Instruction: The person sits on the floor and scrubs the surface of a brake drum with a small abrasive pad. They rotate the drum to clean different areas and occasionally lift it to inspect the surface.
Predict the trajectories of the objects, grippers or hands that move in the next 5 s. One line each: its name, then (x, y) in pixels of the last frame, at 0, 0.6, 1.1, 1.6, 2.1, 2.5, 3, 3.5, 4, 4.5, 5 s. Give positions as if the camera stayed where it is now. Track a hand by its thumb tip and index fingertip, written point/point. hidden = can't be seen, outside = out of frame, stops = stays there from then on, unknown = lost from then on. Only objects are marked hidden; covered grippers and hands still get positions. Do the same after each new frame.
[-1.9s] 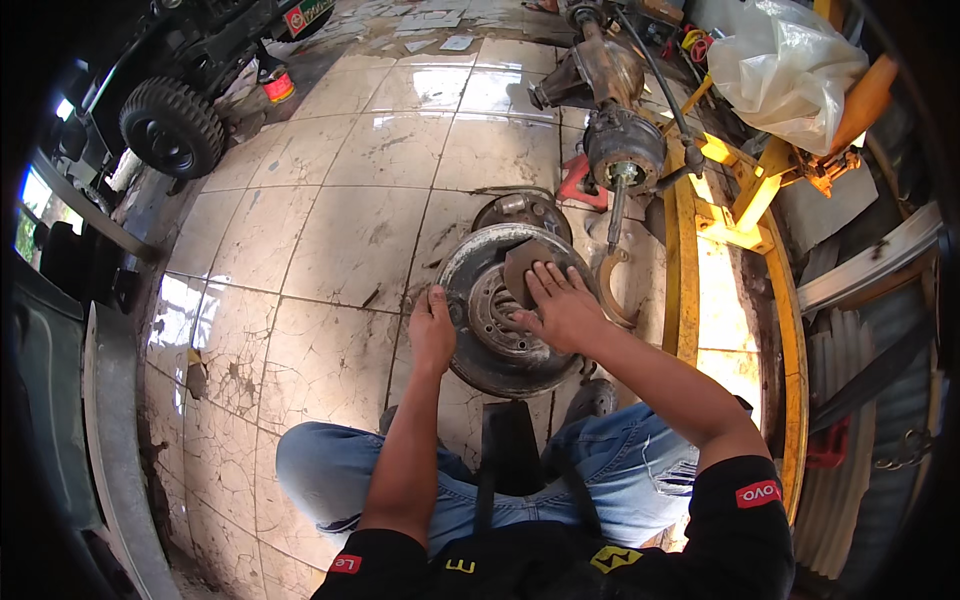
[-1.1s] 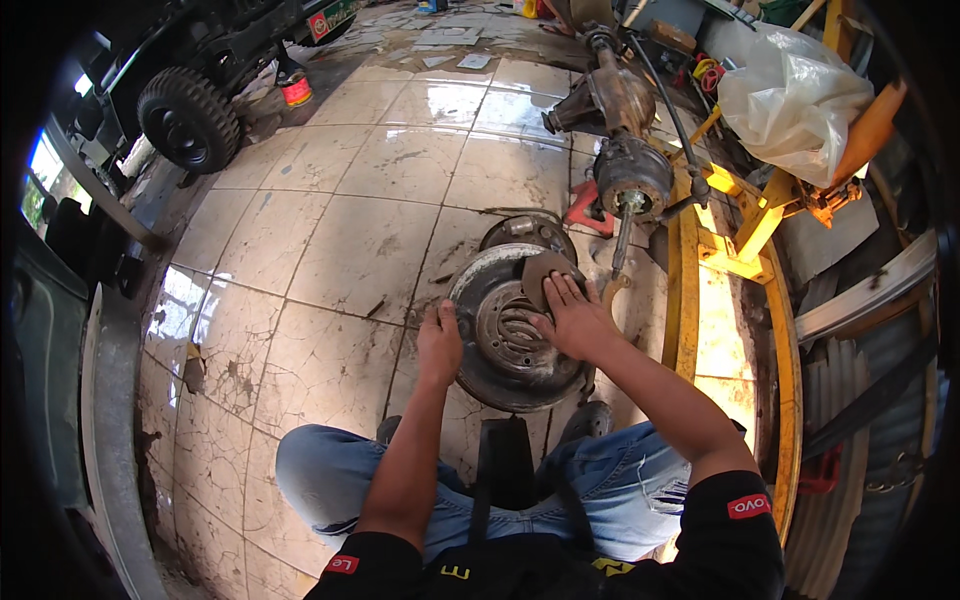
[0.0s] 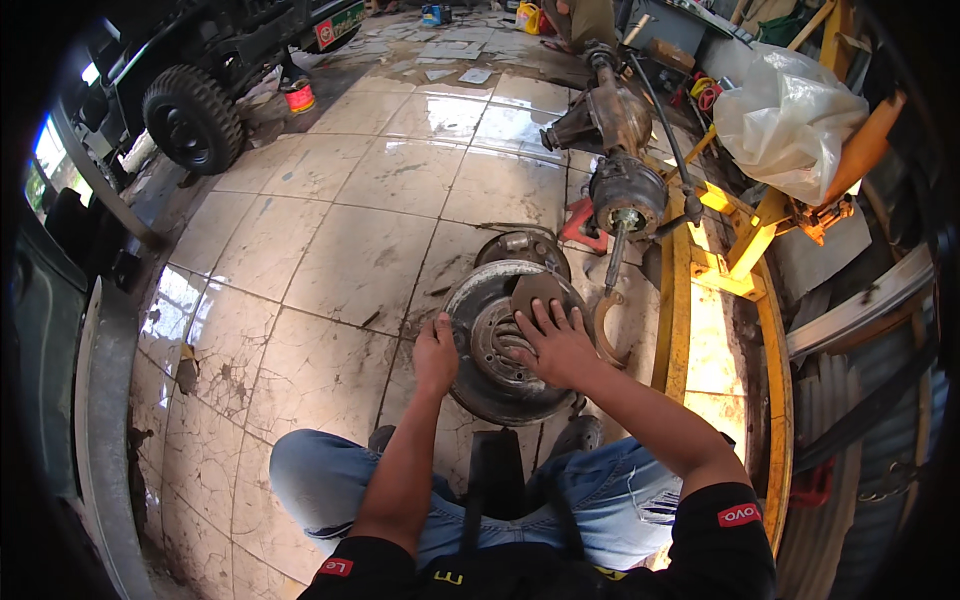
brown abrasive pad: (537, 300) (538, 295) (543, 292) (548, 289) (542, 292) (540, 293) (543, 289) (539, 290) (535, 278) (565, 294) (566, 293)

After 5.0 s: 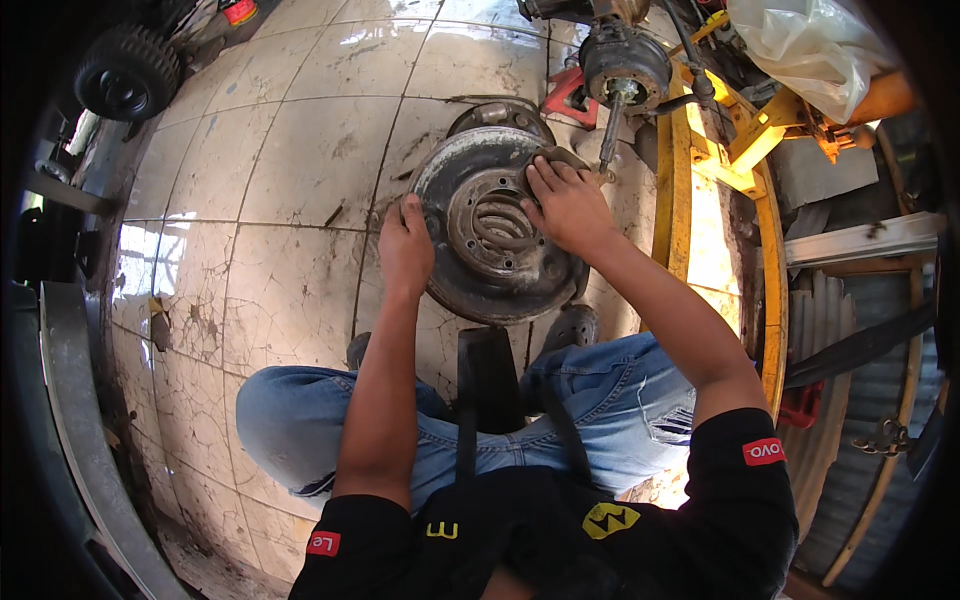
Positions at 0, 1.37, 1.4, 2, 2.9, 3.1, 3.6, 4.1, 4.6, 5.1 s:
round metal brake drum plate: (498, 225) (498, 226) (499, 226) (499, 228) (502, 225) (501, 224) (501, 225) (504, 227) (504, 226) (520, 234)
brown abrasive pad: (555, 168) (531, 202) (528, 203) (523, 206) (525, 196) (529, 181) (523, 190) (519, 188) (525, 177) (520, 175)
left hand: (412, 197)/(397, 207) (409, 198)/(399, 210) (408, 197)/(398, 209) (409, 200)/(396, 210) (412, 199)/(399, 208) (413, 199)/(398, 211) (411, 199)/(397, 210) (412, 198)/(398, 207) (416, 198)/(402, 206) (450, 210)/(438, 209)
right hand: (531, 199)/(533, 168) (512, 229)/(524, 186) (510, 231)/(522, 188) (507, 228)/(527, 180) (495, 224)/(525, 174) (497, 221)/(524, 170) (498, 222)/(524, 169) (498, 225)/(526, 172) (506, 217)/(525, 167) (515, 212)/(520, 168)

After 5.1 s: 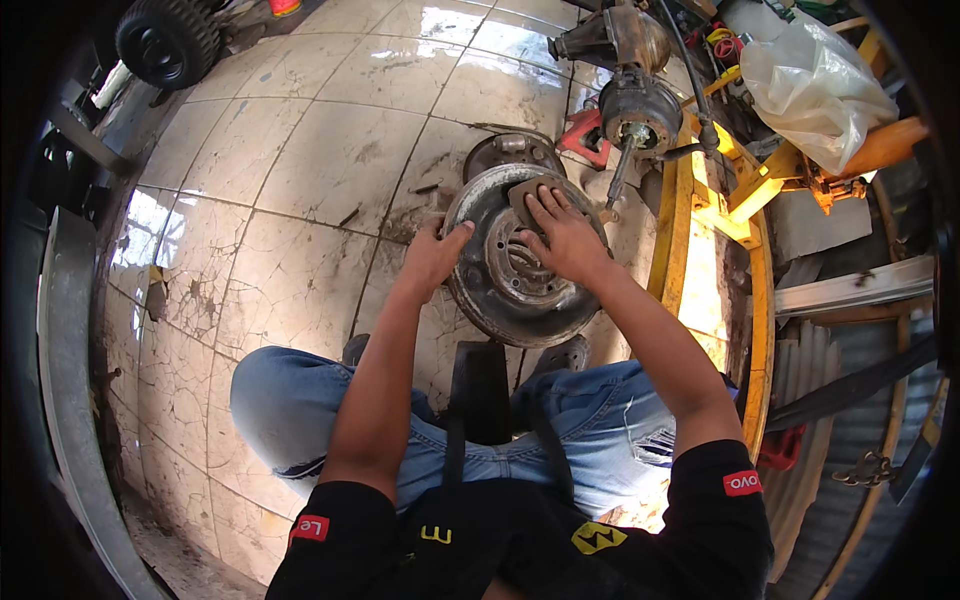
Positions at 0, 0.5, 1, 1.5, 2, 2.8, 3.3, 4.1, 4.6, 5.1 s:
brown abrasive pad: (534, 201) (573, 176) (532, 156) (477, 168) (559, 164) (517, 165) (557, 165) (522, 156) (544, 148) (498, 168)
left hand: (467, 224)/(454, 222) (482, 237)/(477, 214) (478, 237)/(470, 213) (475, 241)/(466, 218) (478, 238)/(471, 215) (475, 238)/(467, 217) (475, 238)/(471, 219) (477, 240)/(466, 220) (480, 239)/(476, 222) (472, 242)/(466, 226)
right hand: (526, 234)/(535, 195) (563, 197)/(572, 167) (499, 185)/(522, 147) (468, 198)/(483, 161) (538, 151)/(554, 158) (490, 195)/(525, 168) (531, 182)/(566, 166) (520, 170)/(532, 159) (520, 140)/(532, 169) (490, 171)/(502, 159)

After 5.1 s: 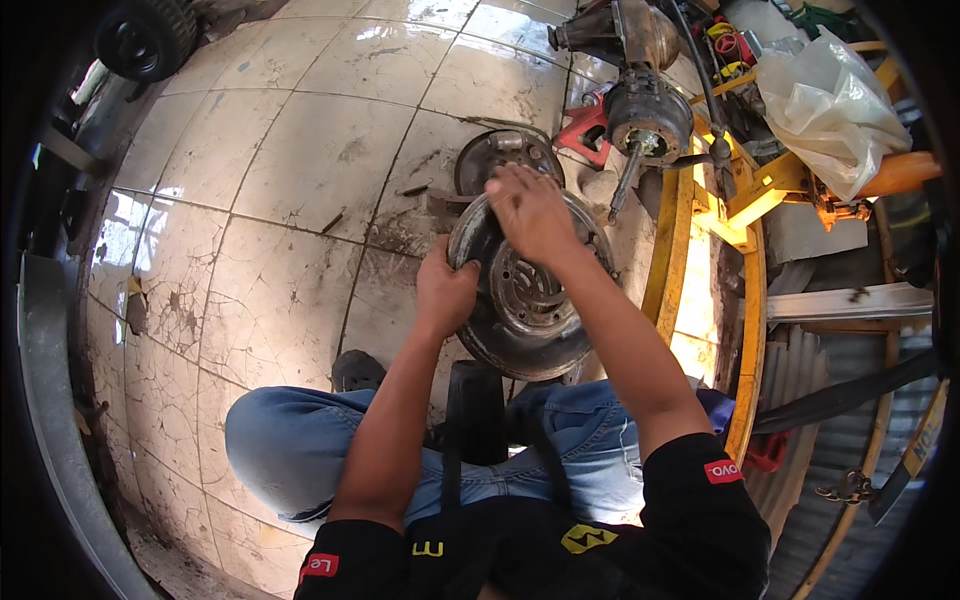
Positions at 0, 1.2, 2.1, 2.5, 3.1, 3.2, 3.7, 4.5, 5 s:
brown abrasive pad: (506, 180) (530, 168) (546, 162) (535, 162) (540, 178) (550, 164) (517, 168) (549, 170) (552, 177)
right hand: (498, 187)/(508, 167) (523, 179)/(537, 162) (530, 171)/(558, 154) (517, 172)/(549, 155) (509, 202)/(538, 173) (533, 168)/(560, 159) (495, 177)/(522, 159) (546, 165)/(552, 168) (547, 181)/(547, 175)

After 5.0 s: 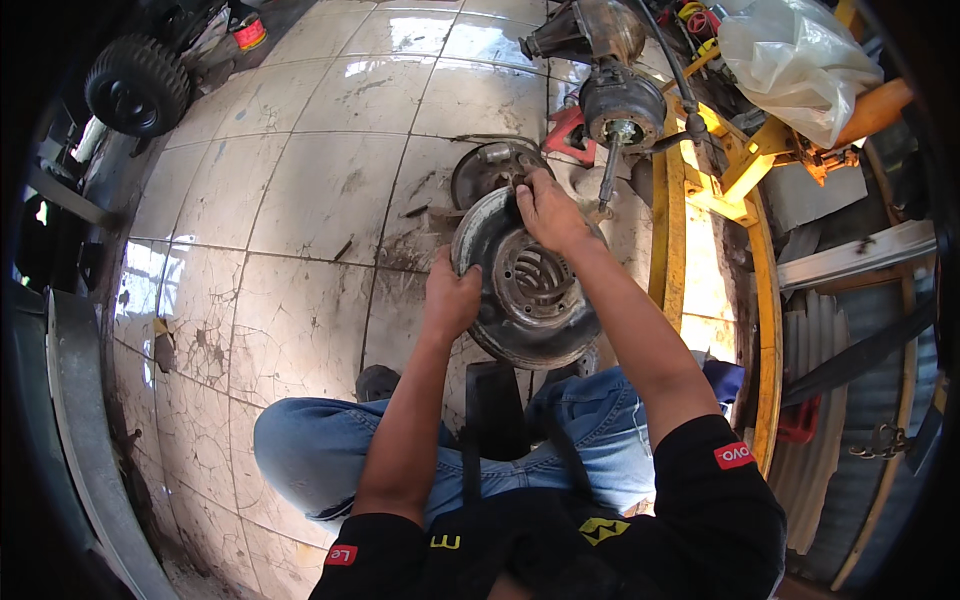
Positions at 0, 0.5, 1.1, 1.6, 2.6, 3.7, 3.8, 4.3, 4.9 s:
brown abrasive pad: (530, 180) (498, 186) (508, 172) (465, 194) hidden hidden hidden hidden (480, 178)
right hand: (525, 185)/(526, 179) (491, 176)/(501, 199) (495, 165)/(508, 191) (452, 190)/(459, 202) (480, 168)/(490, 176) (461, 172)/(490, 182) (441, 194)/(452, 188) (476, 162)/(488, 175) (465, 185)/(463, 168)

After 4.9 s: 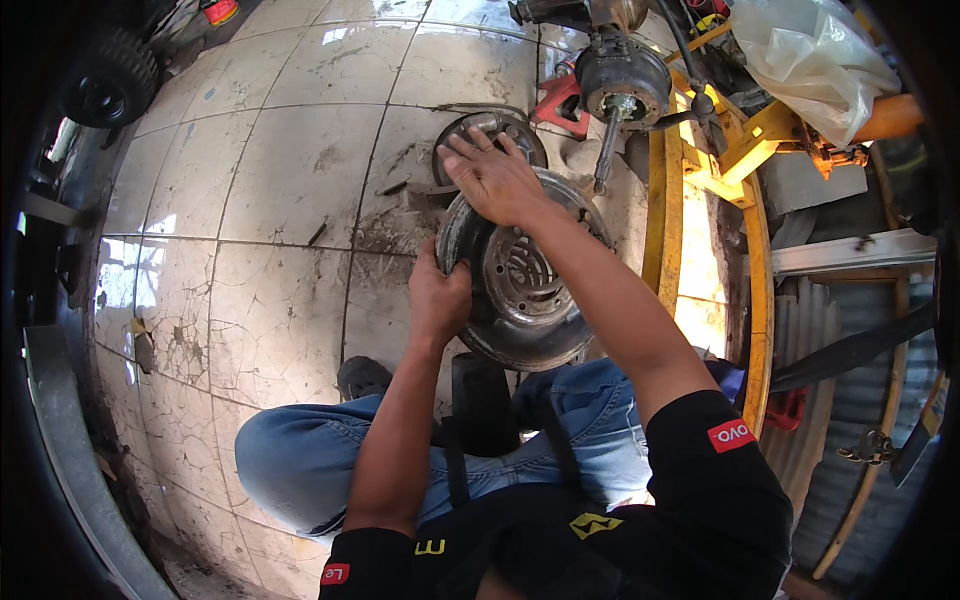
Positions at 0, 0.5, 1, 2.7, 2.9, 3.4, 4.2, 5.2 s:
brown abrasive pad: (468, 154) (493, 147) (516, 142) (520, 136) (527, 147) (523, 140) hidden hidden
right hand: (451, 163)/(449, 142) (491, 125)/(497, 124) (504, 145)/(511, 118) (511, 134)/(517, 123) (509, 150)/(520, 122) (510, 133)/(524, 120) (500, 126)/(515, 155) (444, 157)/(460, 131)

